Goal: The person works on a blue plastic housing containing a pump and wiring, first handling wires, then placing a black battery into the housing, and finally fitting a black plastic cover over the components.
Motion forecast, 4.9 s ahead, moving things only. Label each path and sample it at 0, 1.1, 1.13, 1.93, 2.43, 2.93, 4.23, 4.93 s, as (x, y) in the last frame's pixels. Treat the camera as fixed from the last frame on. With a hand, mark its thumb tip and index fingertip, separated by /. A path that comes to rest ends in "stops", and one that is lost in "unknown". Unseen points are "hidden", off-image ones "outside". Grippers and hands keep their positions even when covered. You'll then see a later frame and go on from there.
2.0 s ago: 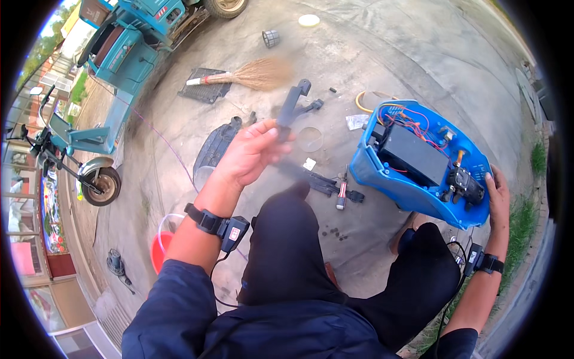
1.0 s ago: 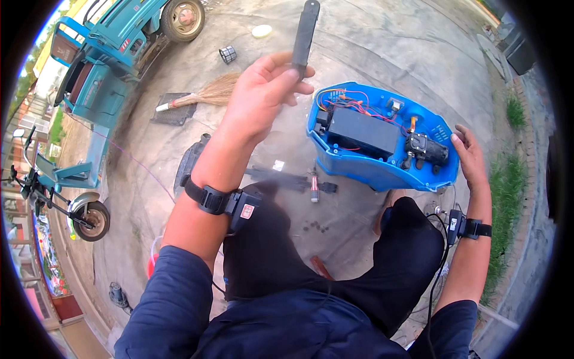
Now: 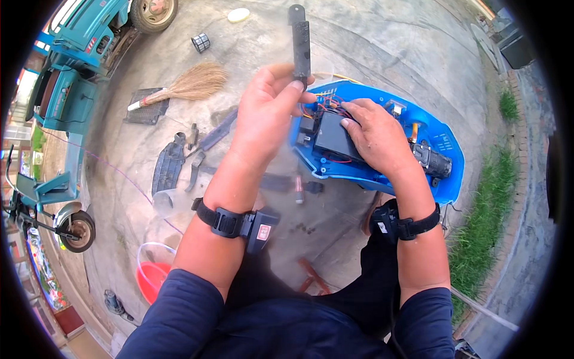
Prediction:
black plastic bracket: (301, 48) (309, 57) (310, 58) (311, 59) (315, 61) (342, 96) (348, 124) (343, 126)
left hand: (302, 83)/(300, 71) (306, 90)/(303, 78) (307, 90)/(303, 78) (307, 91)/(303, 79) (306, 92)/(302, 80) (324, 115)/(324, 103) (333, 140)/(329, 136) (343, 148)/(328, 139)
right hand: (345, 124)/(345, 107) (347, 112)/(344, 104) (347, 111)/(343, 102) (342, 109)/(335, 98) (337, 112)/(334, 112) (339, 111)/(341, 114) (353, 105)/(349, 94) (350, 110)/(343, 101)

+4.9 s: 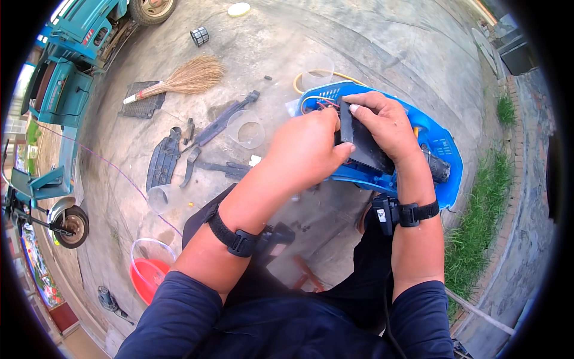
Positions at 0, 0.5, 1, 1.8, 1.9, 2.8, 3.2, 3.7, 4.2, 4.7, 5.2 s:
black plastic bracket: (345, 126) (331, 115) (330, 113) (331, 121) (330, 121) (330, 126) stops
left hand: (344, 148)/(330, 138) (329, 131)/(326, 105) (325, 129)/(325, 104) (324, 135)/(330, 109) (324, 134)/(330, 110) (320, 144)/(327, 116) (318, 144)/(324, 119) (315, 146)/(323, 118) (314, 148)/(325, 120) (312, 144)/(323, 130) (318, 146)/(317, 141)
right hand: (353, 109)/(345, 100) (357, 107)/(349, 103) (352, 117)/(343, 115) (343, 135)/(341, 120) (339, 150)/(341, 120) (336, 158)/(345, 116) (336, 154)/(342, 121) stops

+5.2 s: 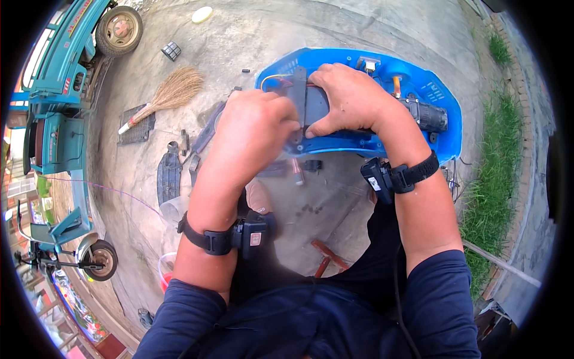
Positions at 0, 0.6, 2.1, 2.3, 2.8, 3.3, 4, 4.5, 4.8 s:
black plastic bracket: (299, 104) (297, 108) (295, 107) (295, 107) (296, 109) (296, 109) (306, 111) (308, 118) (309, 117)
black battery: (327, 109) (326, 111) (326, 110) (327, 110) (326, 112) (327, 113) (329, 115) (328, 122) (329, 123)
left hand: (289, 125)/(285, 120) (286, 132)/(304, 106) (285, 128)/(298, 86) (287, 131)/(295, 85) (288, 131)/(296, 85) (289, 130)/(297, 85) (276, 103)/(277, 76) (282, 99)/(288, 80) (287, 104)/(291, 93)
right hand: (313, 130)/(312, 92) (312, 133)/(312, 95) (319, 135)/(310, 95) (319, 133)/(311, 93) (317, 133)/(313, 96) (308, 129)/(309, 97) (305, 96)/(323, 94) (310, 107)/(323, 100) (310, 108)/(322, 101)

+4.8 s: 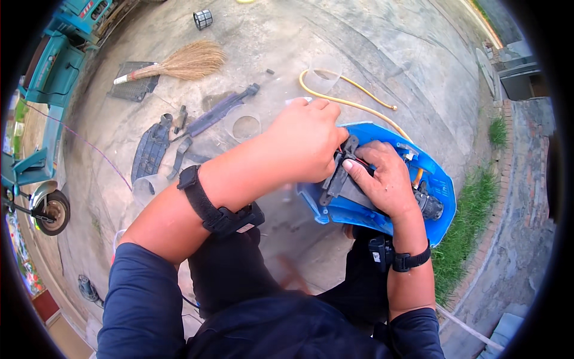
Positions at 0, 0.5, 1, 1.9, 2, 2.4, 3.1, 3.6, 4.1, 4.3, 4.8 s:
left hand: (327, 153)/(332, 141) (323, 158)/(322, 151) (324, 155)/(321, 153) (326, 153)/(322, 152) (326, 152)/(323, 151) (318, 162)/(326, 146) (317, 170)/(331, 140) (318, 193)/(343, 142) (319, 190)/(350, 147) (319, 191)/(349, 147) (316, 187)/(347, 146)
right hand: (346, 166)/(355, 159) (346, 163)/(352, 161) (346, 161)/(356, 164) (333, 206)/(359, 137) (334, 202)/(359, 137) (334, 193)/(353, 145) (337, 194)/(354, 151) (345, 196)/(356, 159) (344, 192)/(353, 158) stops

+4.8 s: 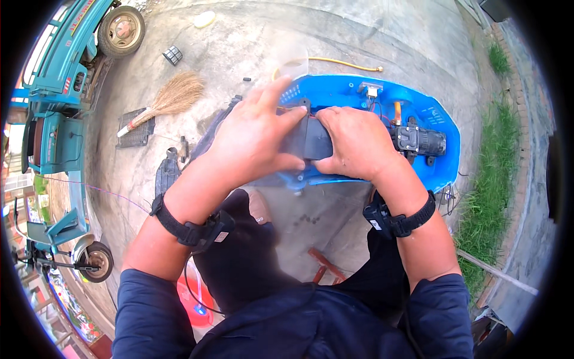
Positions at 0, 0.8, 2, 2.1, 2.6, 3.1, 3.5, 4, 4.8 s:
black plastic bracket: (301, 136) (311, 144) (335, 181) (335, 182) (334, 180) (333, 177) (333, 177) (336, 177) (333, 171)
blue plastic sprayer housing: (364, 131) (358, 137) (352, 173) (351, 174) (351, 175) (353, 170) (352, 170) (352, 168) (355, 164)
black battery: (330, 140) (335, 144) (358, 186) (358, 186) (358, 185) (356, 182) (356, 182) (356, 179) (354, 171)
left hand: (291, 160)/(302, 109) (277, 114)/(283, 109) (306, 160)/(306, 148) (308, 157)/(308, 146) (308, 157)/(307, 146) (304, 154)/(306, 145) (305, 154)/(306, 145) (305, 154)/(306, 143) (296, 150)/(301, 136)
right hand: (322, 159)/(322, 123) (326, 174)/(327, 123) (340, 171)/(349, 163) (338, 168)/(350, 163) (336, 163)/(351, 164) (336, 157)/(335, 137) (337, 170)/(335, 135) (353, 206)/(334, 132) (354, 194)/(339, 127)

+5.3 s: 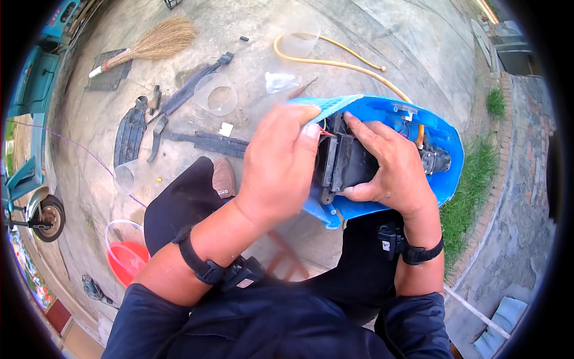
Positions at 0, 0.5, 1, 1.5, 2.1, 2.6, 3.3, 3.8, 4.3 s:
black plastic bracket: (335, 160) (335, 156) (335, 156) (334, 156) (324, 164) (322, 163) (327, 138) (328, 141) (329, 145)
blue plastic sprayer housing: (368, 159) (368, 155) (369, 154) (371, 154) (373, 161) (373, 160) (372, 140) (371, 142) (370, 145)
black battery: (360, 164) (359, 161) (360, 158) (359, 157) (349, 166) (348, 166) (352, 141) (352, 143) (352, 148)
right hand: (352, 189)/(347, 114) (353, 188)/(345, 112) (344, 187)/(346, 112) (346, 185)/(348, 114) (337, 192)/(339, 119) (335, 191)/(338, 119) (345, 168)/(342, 97) (348, 168)/(339, 100) (344, 174)/(338, 96)

